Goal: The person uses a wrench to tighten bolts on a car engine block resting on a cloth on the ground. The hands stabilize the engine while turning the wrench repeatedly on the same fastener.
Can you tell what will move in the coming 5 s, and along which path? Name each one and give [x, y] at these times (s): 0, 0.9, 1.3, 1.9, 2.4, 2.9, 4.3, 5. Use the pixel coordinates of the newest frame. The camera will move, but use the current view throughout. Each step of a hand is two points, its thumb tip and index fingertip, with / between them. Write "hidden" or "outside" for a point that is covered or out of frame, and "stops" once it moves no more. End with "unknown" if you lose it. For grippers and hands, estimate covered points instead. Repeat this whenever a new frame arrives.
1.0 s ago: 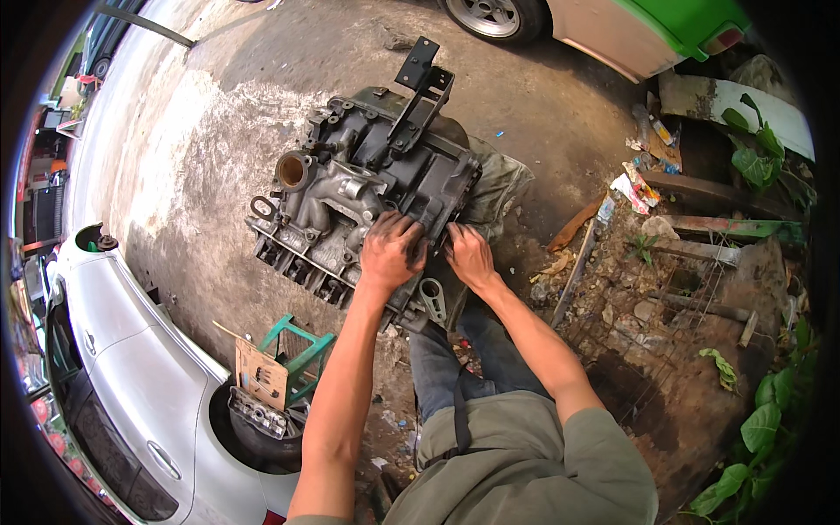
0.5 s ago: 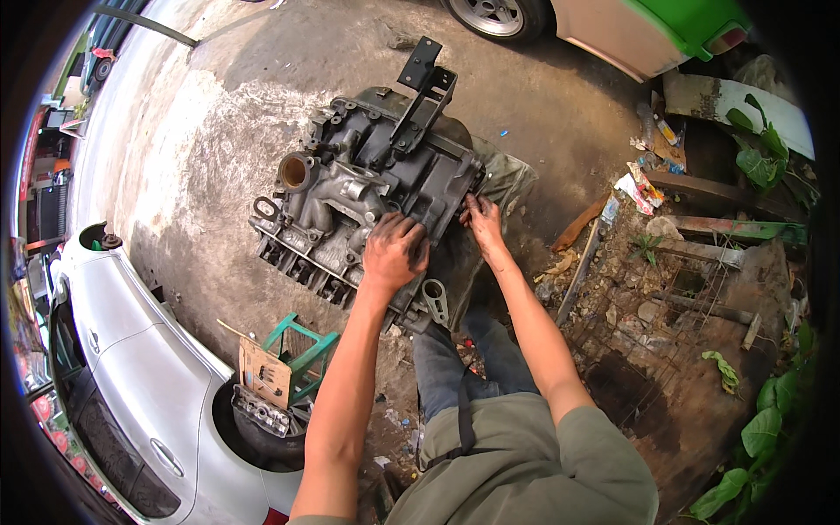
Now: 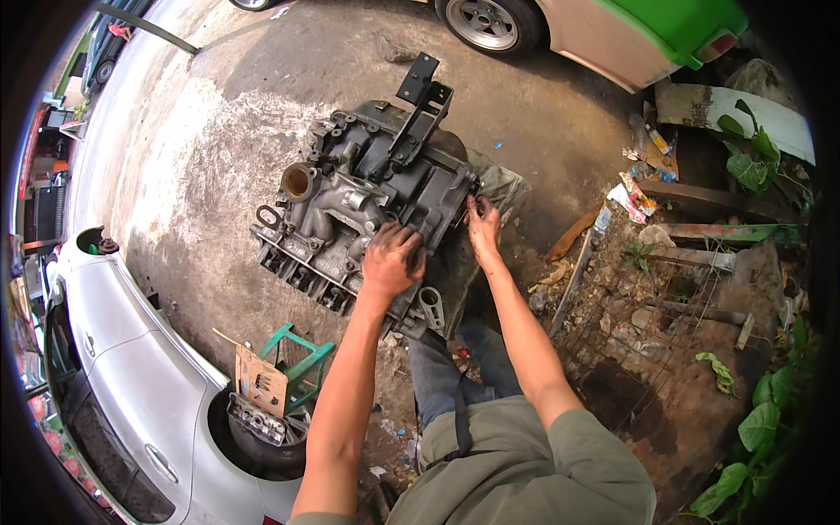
small metal wrench: [463, 217] [470, 212] [475, 218] [460, 246] [453, 244] [450, 246] [444, 238] [445, 235]
right hand: [467, 195]/[468, 209] [482, 188]/[475, 203] [503, 200]/[488, 205] [458, 239]/[462, 232] [451, 244]/[456, 230] [446, 251]/[446, 237] [440, 231]/[434, 247] [446, 231]/[439, 242]

